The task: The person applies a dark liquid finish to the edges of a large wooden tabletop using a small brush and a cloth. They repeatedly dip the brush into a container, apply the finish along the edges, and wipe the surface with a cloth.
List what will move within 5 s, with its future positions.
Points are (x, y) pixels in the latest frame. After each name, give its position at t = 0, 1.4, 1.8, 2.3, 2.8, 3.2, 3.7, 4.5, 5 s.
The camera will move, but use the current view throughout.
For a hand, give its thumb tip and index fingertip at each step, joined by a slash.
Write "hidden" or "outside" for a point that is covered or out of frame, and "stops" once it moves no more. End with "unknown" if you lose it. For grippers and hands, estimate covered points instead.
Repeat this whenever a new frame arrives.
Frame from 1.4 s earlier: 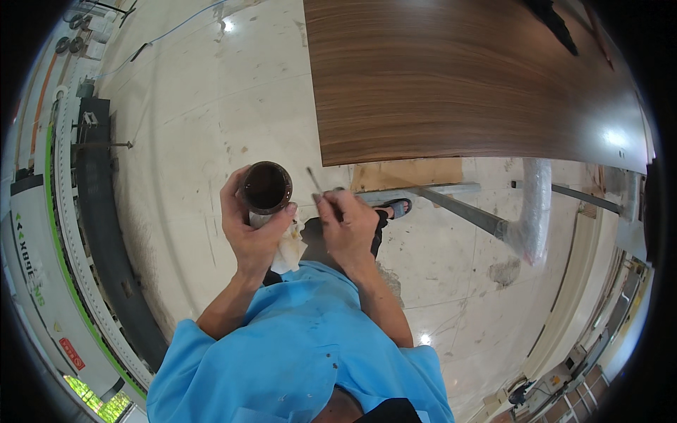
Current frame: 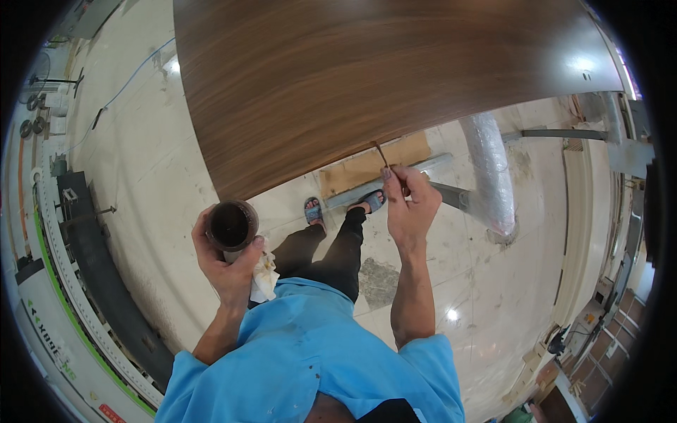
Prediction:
jar of dark stain: (232, 227) (227, 228) (217, 230) (213, 234) (209, 237) (219, 238) (257, 232) (190, 238) (196, 244)
small thin brush: (384, 160) (388, 161) (329, 189) (295, 202) (265, 221) hidden hidden hidden hidden
stained white cloth: (263, 279) (258, 278) (247, 280) (243, 281) (243, 284) (250, 287) (328, 230) (244, 190) (359, 136)
left hand: (258, 238)/(212, 208) (253, 240)/(207, 208) (242, 242)/(196, 213) (237, 242)/(191, 217) (234, 245)/(189, 222) (245, 250)/(198, 222) (281, 253)/(230, 207) (218, 247)/(166, 225) (224, 253)/(173, 231)
right hand: (394, 168)/(397, 169) (371, 174)/(374, 180) (313, 203)/(320, 205) (291, 211)/(298, 215) (265, 231)/(267, 220) (317, 237)/(316, 210) (341, 232)/(365, 194) (247, 209)/(227, 191) (379, 144)/(389, 119)

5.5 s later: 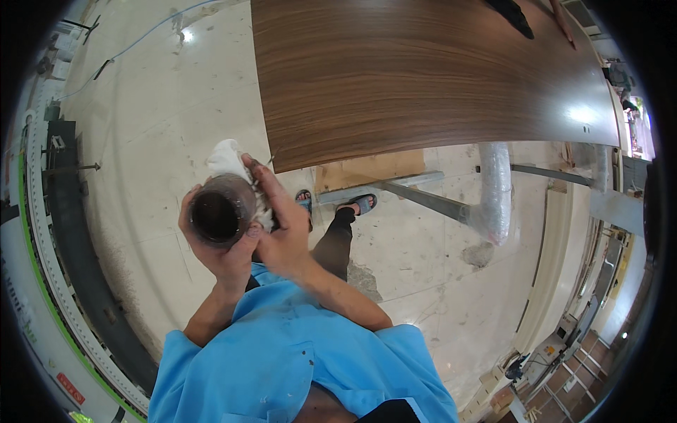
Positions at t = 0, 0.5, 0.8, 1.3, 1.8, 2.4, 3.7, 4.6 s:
jar of dark stain: (221, 210) (184, 202) (198, 199) (204, 196) (204, 195) (208, 194) (213, 190) (200, 200)
small thin brush: (270, 161) (302, 177) (319, 185) (333, 180) (300, 191) (352, 177) (352, 175) (307, 194)
stained white cloth: (238, 174) (233, 223) (239, 231) (244, 232) (244, 232) (248, 232) (255, 229) (244, 238)
left hand: (250, 225)/(191, 192) (214, 209)/(163, 193) (224, 207)/(173, 187) (232, 207)/(182, 183) (230, 206)/(181, 183) (235, 206)/(185, 182) (241, 202)/(194, 177) (227, 210)/(183, 190)
right hand: (255, 221)/(259, 168) (285, 239)/(291, 202) (320, 201)/(321, 190) (327, 195)/(326, 188) (299, 202)/(299, 194) (343, 194)/(344, 186) (348, 189)/(353, 186) (310, 205)/(316, 205)

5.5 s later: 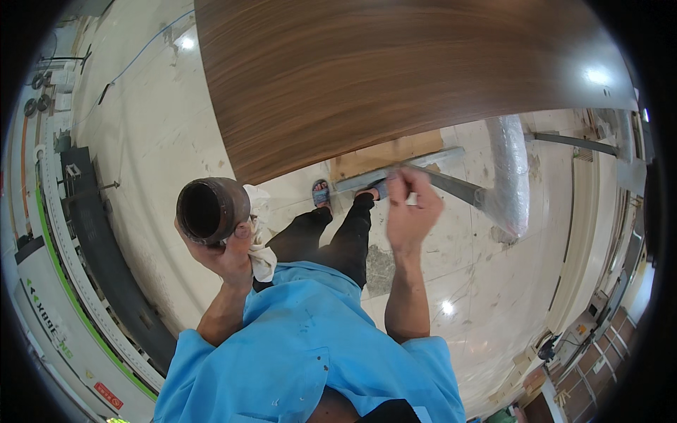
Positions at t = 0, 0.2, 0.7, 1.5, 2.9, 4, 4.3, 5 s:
jar of dark stain: (213, 210) (221, 208) (214, 215) (198, 225) (294, 193) (253, 200) (230, 202) (238, 199)
small thin brush: (399, 159) (355, 168) (370, 165) (309, 185) (417, 144) (374, 159) (351, 161) (331, 171)
stained white cloth: (260, 245) (269, 248) (264, 252) (245, 257) (326, 256) (296, 246) (272, 247) (271, 262)
left hand: (241, 222)/(194, 198) (253, 222)/(202, 194) (243, 229)/(193, 203) (227, 236)/(181, 217) (321, 215)/(270, 167) (284, 219)/(228, 178) (260, 223)/(209, 182) (273, 220)/(219, 174)
right hand: (389, 173)/(391, 172) (363, 182)/(366, 181) (355, 184)/(362, 188) (312, 196)/(319, 197) (423, 157)/(426, 159) (361, 177)/(369, 182) (345, 176)/(354, 184) (334, 189)/(332, 185)

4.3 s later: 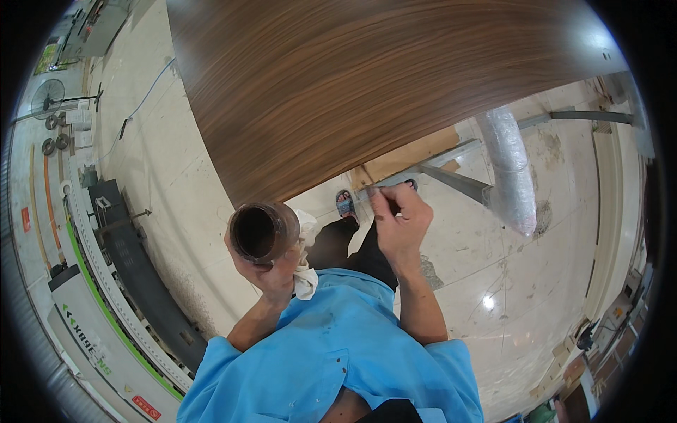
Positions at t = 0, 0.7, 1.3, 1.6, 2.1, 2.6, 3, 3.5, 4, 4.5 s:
jar of dark stain: (262, 232) (269, 228) (452, 213) (470, 201) (436, 176) (424, 175) (428, 174) (422, 174) (410, 176) (404, 180)
small thin brush: (370, 180) (353, 192) (488, 233) (508, 226) (524, 137) (517, 116) (504, 124) (509, 120) (509, 119) (481, 131)
stained white cloth: (305, 269) (305, 282) (433, 269) (459, 259) (449, 239) (448, 233) (452, 231) (448, 231) (439, 231) (434, 232)
left hand: (292, 249)/(241, 214) (304, 244)/(248, 207) (450, 235)/(438, 187) (470, 221)/(460, 177) (455, 194)/(413, 148) (443, 190)/(402, 150) (446, 189)/(405, 150) (441, 188)/(398, 150) (432, 190)/(385, 155) (427, 192)/(379, 157)
right hand: (367, 194)/(376, 201) (357, 209)/(355, 205) (499, 245)/(504, 238) (524, 240)/(523, 235) (526, 157)/(528, 148) (520, 130)/(521, 124) (511, 135)/(512, 126) (512, 135)/(514, 128) (503, 136)/(507, 131) (485, 141)/(492, 140)

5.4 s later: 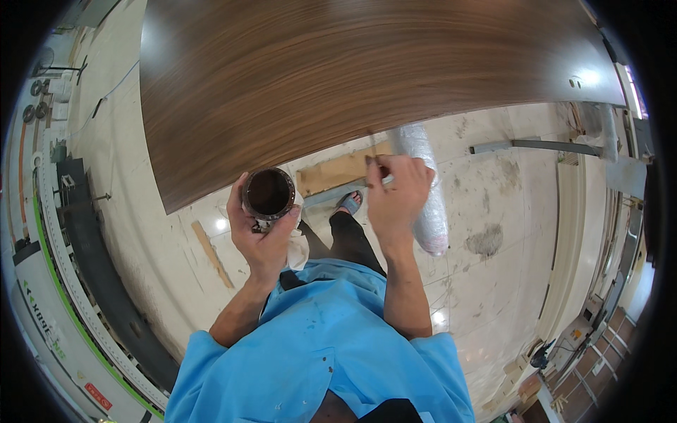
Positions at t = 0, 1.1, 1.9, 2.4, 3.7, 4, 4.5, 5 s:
small thin brush: (374, 150) (407, 138) (367, 153) (416, 136) (423, 136) (397, 141) (373, 149) (402, 140)
right hand: (371, 164)/(378, 166) (407, 151)/(410, 149) (364, 163)/(370, 164) (415, 149)/(419, 146) (416, 150)/(422, 152) (396, 152)/(402, 156) (362, 165)/(371, 172) (395, 151)/(402, 156)

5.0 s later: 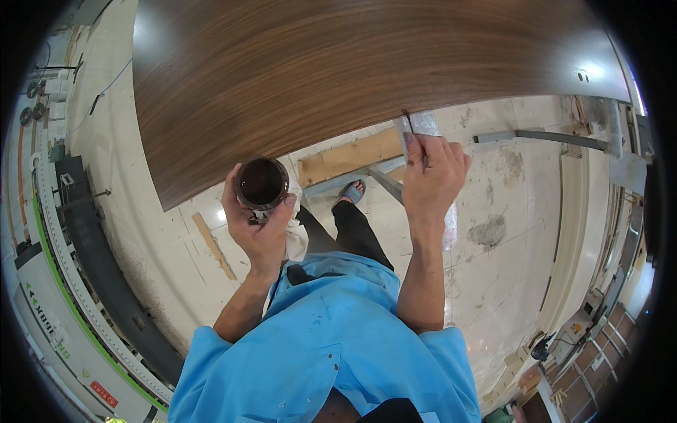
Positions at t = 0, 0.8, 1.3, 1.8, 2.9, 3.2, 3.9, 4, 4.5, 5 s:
jar of dark stain: (261, 185) (260, 186) (261, 187) (264, 187) (303, 176) (355, 179) (375, 257) (369, 268) (371, 256) (350, 203)
small thin brush: (411, 128) (362, 143) (383, 139) (434, 125) (368, 167) hidden hidden hidden hidden hidden
stained white cloth: (296, 237) (296, 240) (297, 240) (298, 239) (337, 235) (362, 249) (358, 105) (311, 121) (477, 94) hidden
left hand: (288, 196)/(237, 167) (289, 198)/(237, 168) (290, 197)/(238, 168) (291, 198)/(240, 169) (333, 192)/(274, 154) (372, 203)/(330, 152) (376, 287)/(353, 217) (371, 297)/(348, 227) (377, 286)/(357, 221) (365, 231)/(311, 171)
right hand: (404, 139)/(411, 145) (365, 153)/(376, 158) (372, 152)/(382, 159) (423, 135)/(429, 141) (361, 187)/(357, 172) (360, 215)/(356, 179) (362, 137)/(355, 116) (310, 154)/(299, 131) (476, 105)/(483, 96) (355, 234)/(355, 204)

